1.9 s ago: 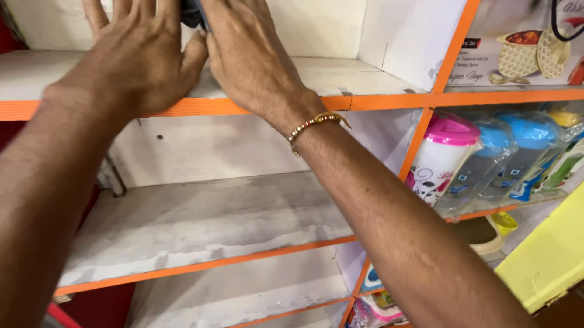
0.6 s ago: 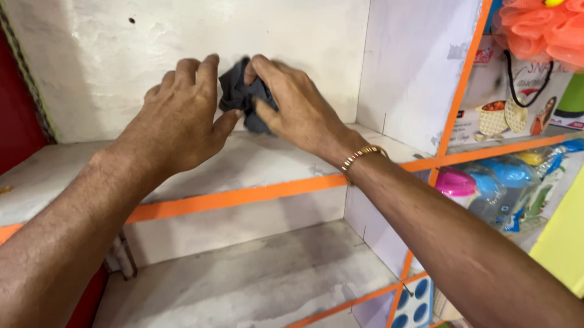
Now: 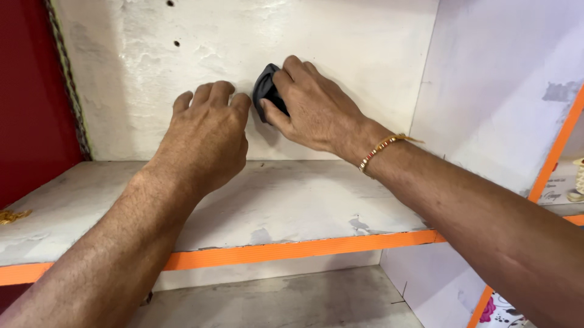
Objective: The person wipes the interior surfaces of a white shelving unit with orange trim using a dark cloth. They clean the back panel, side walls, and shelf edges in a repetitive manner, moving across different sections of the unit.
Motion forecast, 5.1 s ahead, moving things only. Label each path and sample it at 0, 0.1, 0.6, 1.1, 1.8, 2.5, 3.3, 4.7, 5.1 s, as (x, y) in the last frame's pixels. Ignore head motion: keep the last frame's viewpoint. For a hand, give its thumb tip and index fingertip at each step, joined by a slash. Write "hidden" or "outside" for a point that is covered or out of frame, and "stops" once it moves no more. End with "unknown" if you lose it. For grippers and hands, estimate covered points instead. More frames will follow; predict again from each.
dark gray cleaning cloth: (268, 91) (269, 88) (299, 78) (269, 59) (218, 114) outside (193, 126) (161, 87) (240, 85)
left hand: (221, 131)/(239, 104) (217, 125)/(237, 106) (223, 128)/(240, 114) (211, 131)/(221, 128) (153, 143)/(168, 120) (113, 141)/(123, 104) (137, 156)/(144, 91) (102, 143)/(114, 104) (103, 142)/(111, 107)
right hand: (269, 108)/(287, 90) (260, 112)/(282, 91) (313, 89)/(294, 78) (283, 74)/(278, 65) (242, 131)/(223, 125) (211, 13)/outside (216, 130)/(200, 133) (199, 108)/(158, 96) (212, 16)/outside

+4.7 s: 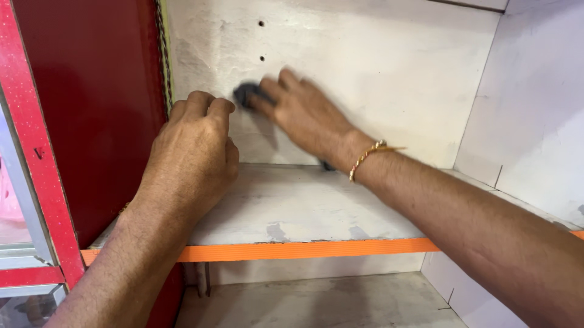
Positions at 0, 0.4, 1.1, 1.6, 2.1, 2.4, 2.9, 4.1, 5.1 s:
dark gray cleaning cloth: (251, 96) (320, 97) (222, 80) (275, 151) (272, 148) (275, 70) (253, 108) (296, 62) (346, 104)
left hand: (214, 142)/(224, 110) (214, 141)/(220, 113) (214, 142)/(224, 117) (218, 134)/(221, 122) (202, 127)/(194, 119) (204, 133)/(196, 126) (263, 95)/(240, 69) (277, 80)/(279, 52) (347, 93)/(360, 73)
right hand: (279, 115)/(248, 103) (306, 38)/(290, 10) (229, 81)/(228, 71) (226, 116)/(213, 100) (209, 120)/(206, 117) outside/(246, 25) (269, 112)/(248, 31) (384, 109)/(377, 82) (390, 93)/(385, 77)

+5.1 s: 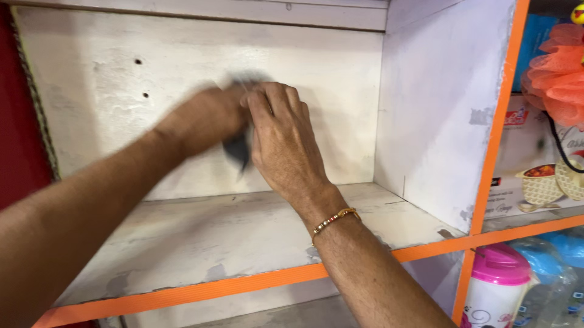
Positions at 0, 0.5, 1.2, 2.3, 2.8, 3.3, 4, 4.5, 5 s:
dark gray cleaning cloth: (239, 132) (239, 85) (154, 37) (334, 46) (306, 58) (315, 40) (314, 6) (357, 2) (365, 79)
left hand: (238, 121)/(248, 100) (244, 113)/(241, 90) (141, 45)/outside (283, 114)/(285, 61) (259, 126)/(264, 118) (248, 115)/(266, 92) (246, 121)/(266, 94) (253, 126)/(266, 113) (274, 137)/(286, 129)
right hand: (261, 119)/(250, 104) (273, 119)/(254, 75) (272, 117)/(256, 79) (340, 69)/(338, 52) (308, 92)/(305, 71) (324, 81)/(311, 56) (297, 51)/(299, 18) (341, 40)/(348, 8) (356, 106)/(356, 90)

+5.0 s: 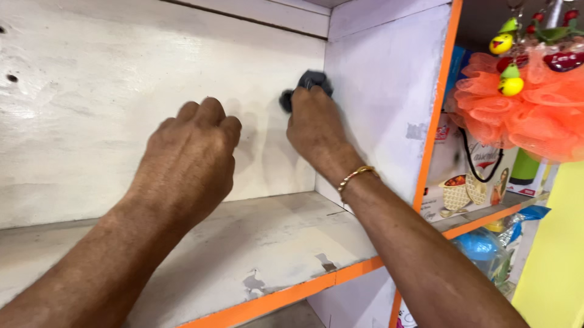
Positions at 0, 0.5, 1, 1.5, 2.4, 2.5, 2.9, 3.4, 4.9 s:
dark gray cleaning cloth: (310, 84) (296, 145) (258, 124) (259, 143) (259, 84) (244, 105) (248, 83) hidden (294, 128)
left hand: (208, 146)/(223, 137) (220, 154)/(232, 146) (187, 147)/(194, 145) (177, 166)/(187, 166) (168, 175)/(178, 173) (167, 175)/(178, 173) (161, 177)/(176, 176) (164, 179)/(172, 176) (134, 177)/(144, 192)
right hand: (301, 112)/(301, 95) (316, 151)/(307, 139) (287, 146)/(266, 125) (281, 172)/(258, 148) (291, 118)/(274, 94) (278, 132)/(256, 112) (267, 105)/(256, 88) unknown

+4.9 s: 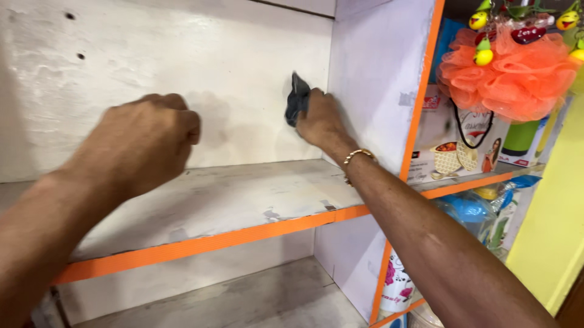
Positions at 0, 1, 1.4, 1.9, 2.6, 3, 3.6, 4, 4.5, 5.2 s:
dark gray cleaning cloth: (298, 100) (156, 159) (257, 119) (55, 169) outside outside (39, 90) (95, 156) (303, 102) (358, 19)
left hand: (173, 130)/(179, 144) (100, 174)/(109, 132) (93, 174)/(113, 146) outside outside outside outside (5, 156)/(39, 160) (228, 145)/(248, 143) (306, 132)/(318, 131)
right hand: (296, 110)/(304, 101) (185, 173)/(177, 152) (258, 133)/(265, 120) (72, 167)/(61, 156) (43, 162)/(41, 157) outside (22, 166)/(20, 163) (120, 178)/(106, 177) (320, 128)/(314, 121) (383, 45)/(383, 28)

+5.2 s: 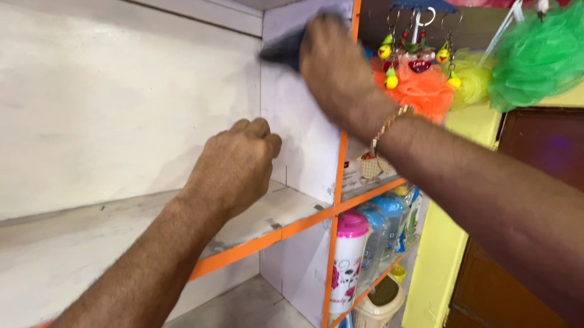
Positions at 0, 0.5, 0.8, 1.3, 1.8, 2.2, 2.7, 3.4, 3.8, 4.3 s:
dark gray cleaning cloth: (294, 47) (278, 91) (263, 50) (245, 42) (260, 72) (296, 80) (314, 131) (263, 156) (265, 82) (295, 90)
left hand: (254, 157)/(265, 155) (215, 165)/(228, 168) (220, 169)/(232, 169) (212, 177)/(222, 181) (229, 181)/(236, 180) (239, 180)/(248, 182) (241, 194)/(250, 194) (225, 194)/(237, 199) (220, 197)/(236, 201) (222, 198)/(235, 203)
right hand: (319, 72)/(317, 57) (298, 111)/(292, 104) (283, 71)/(283, 61) (265, 52)/(261, 40) (285, 107)/(283, 104) (316, 122)/(315, 117) (344, 163)/(340, 155) (277, 174)/(276, 174) (291, 105)/(289, 103) (325, 128)/(322, 123)

